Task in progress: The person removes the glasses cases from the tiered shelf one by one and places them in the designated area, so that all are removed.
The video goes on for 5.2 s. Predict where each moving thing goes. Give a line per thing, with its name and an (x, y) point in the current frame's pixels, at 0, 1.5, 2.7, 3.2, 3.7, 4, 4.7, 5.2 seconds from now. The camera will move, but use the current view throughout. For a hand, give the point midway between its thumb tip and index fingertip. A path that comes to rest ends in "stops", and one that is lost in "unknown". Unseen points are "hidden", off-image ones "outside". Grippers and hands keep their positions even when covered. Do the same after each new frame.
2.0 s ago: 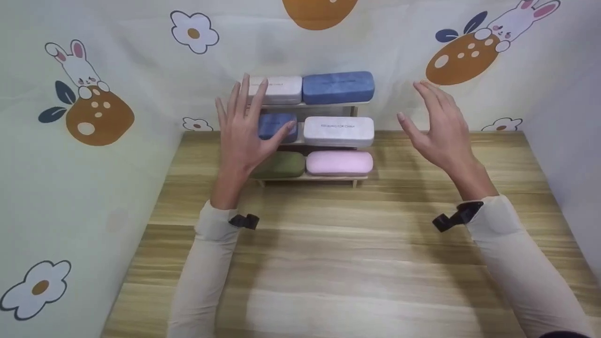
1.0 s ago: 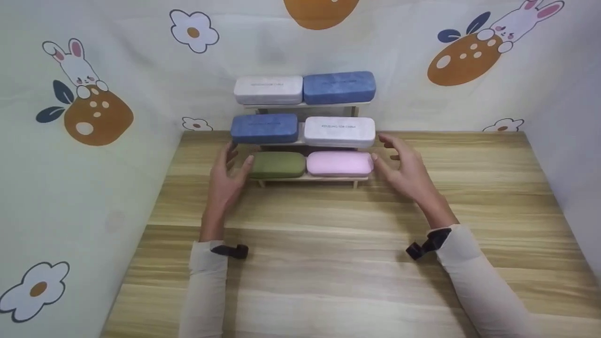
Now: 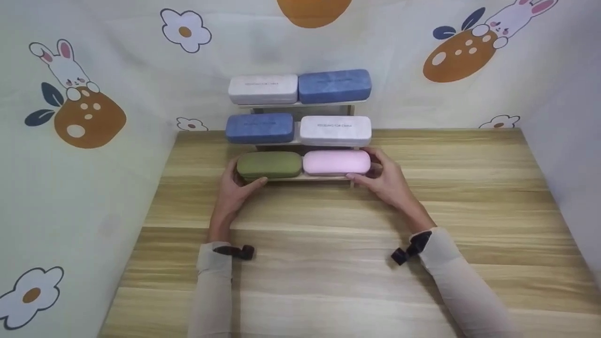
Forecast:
pink glasses case: (336, 162) (345, 166) (392, 157) (396, 150) (392, 140) (390, 137) (391, 130) (391, 131)
right hand: (350, 165) (361, 168) (408, 160) (410, 154) (403, 143) (400, 138) (404, 133) (404, 134)

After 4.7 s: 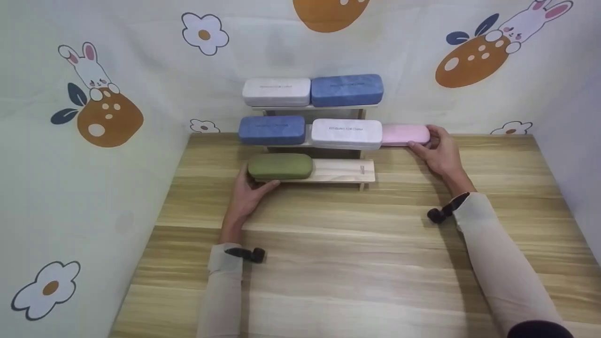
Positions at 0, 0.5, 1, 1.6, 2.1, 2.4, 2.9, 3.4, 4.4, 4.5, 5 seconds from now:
olive green glasses case: (280, 166) (280, 166) (280, 166) (280, 166) (280, 166) (280, 166) (280, 166) (281, 167) (319, 174) (324, 175) (349, 177)
right hand: (415, 138) (414, 138) (419, 138) (372, 161) (328, 174) (313, 170) (297, 169) (294, 169) (334, 176) (338, 178) (365, 180)

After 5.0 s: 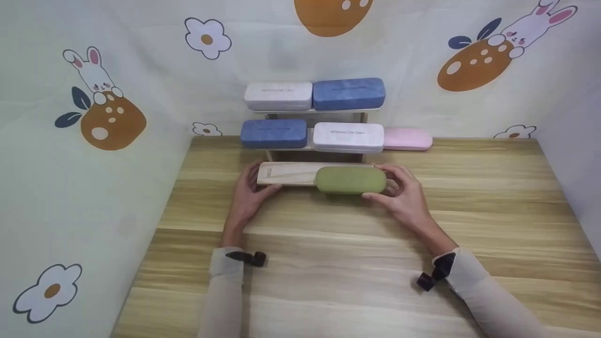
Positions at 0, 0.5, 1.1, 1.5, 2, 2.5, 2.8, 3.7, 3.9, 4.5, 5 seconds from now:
olive green glasses case: (350, 180) (370, 172) (392, 170) (413, 162) (442, 150) (464, 146) (471, 146) (467, 142) stops
right hand: (366, 184) (386, 177) (409, 174) (430, 166) (457, 153) (481, 150) (489, 150) (490, 143) (489, 142) (490, 141) (479, 133)

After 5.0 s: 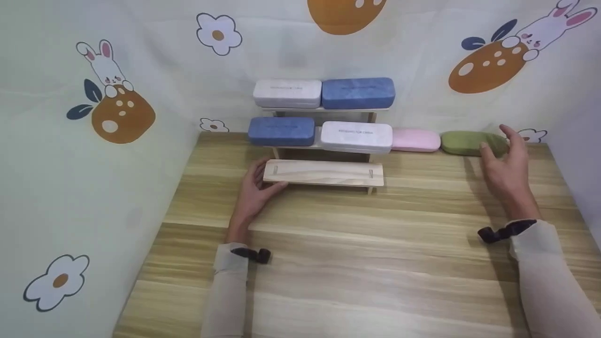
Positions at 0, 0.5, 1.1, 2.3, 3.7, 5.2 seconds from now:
white glasses case: (356, 136) (356, 136) (356, 136) (356, 137) (382, 144) (422, 162)
right hand: (489, 136) (453, 136) (407, 142) (374, 140) (399, 150) (437, 169)

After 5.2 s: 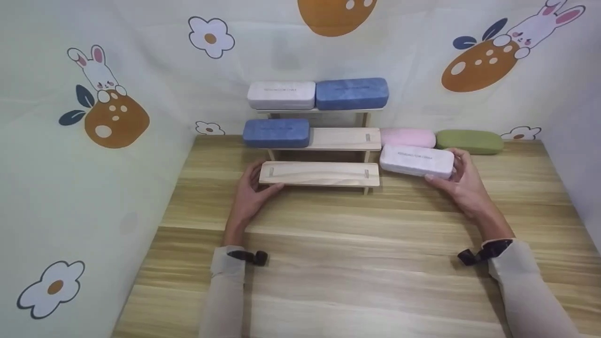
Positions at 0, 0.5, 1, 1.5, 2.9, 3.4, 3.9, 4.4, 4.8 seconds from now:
right hand: (432, 168) (426, 165) (426, 162) (426, 161) (355, 150) (319, 145) (307, 138) (296, 137) (294, 138)

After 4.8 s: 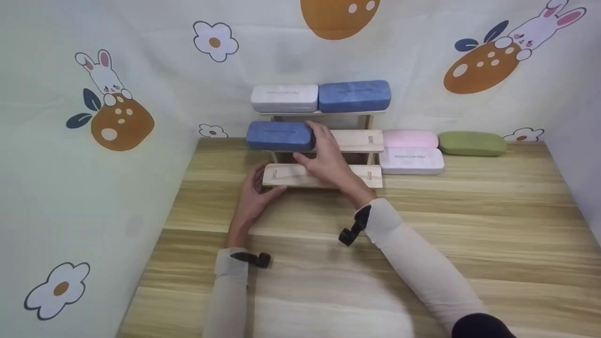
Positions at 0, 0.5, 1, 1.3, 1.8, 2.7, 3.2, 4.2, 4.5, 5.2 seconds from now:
blue glasses case: (279, 135) (280, 137) (285, 139) (293, 141) (313, 147) (358, 152) (384, 160) (427, 161) (445, 157) (470, 159)
right hand: (297, 140) (296, 142) (303, 143) (312, 144) (335, 150) (380, 156) (407, 165) (451, 165) (470, 164) (493, 166)

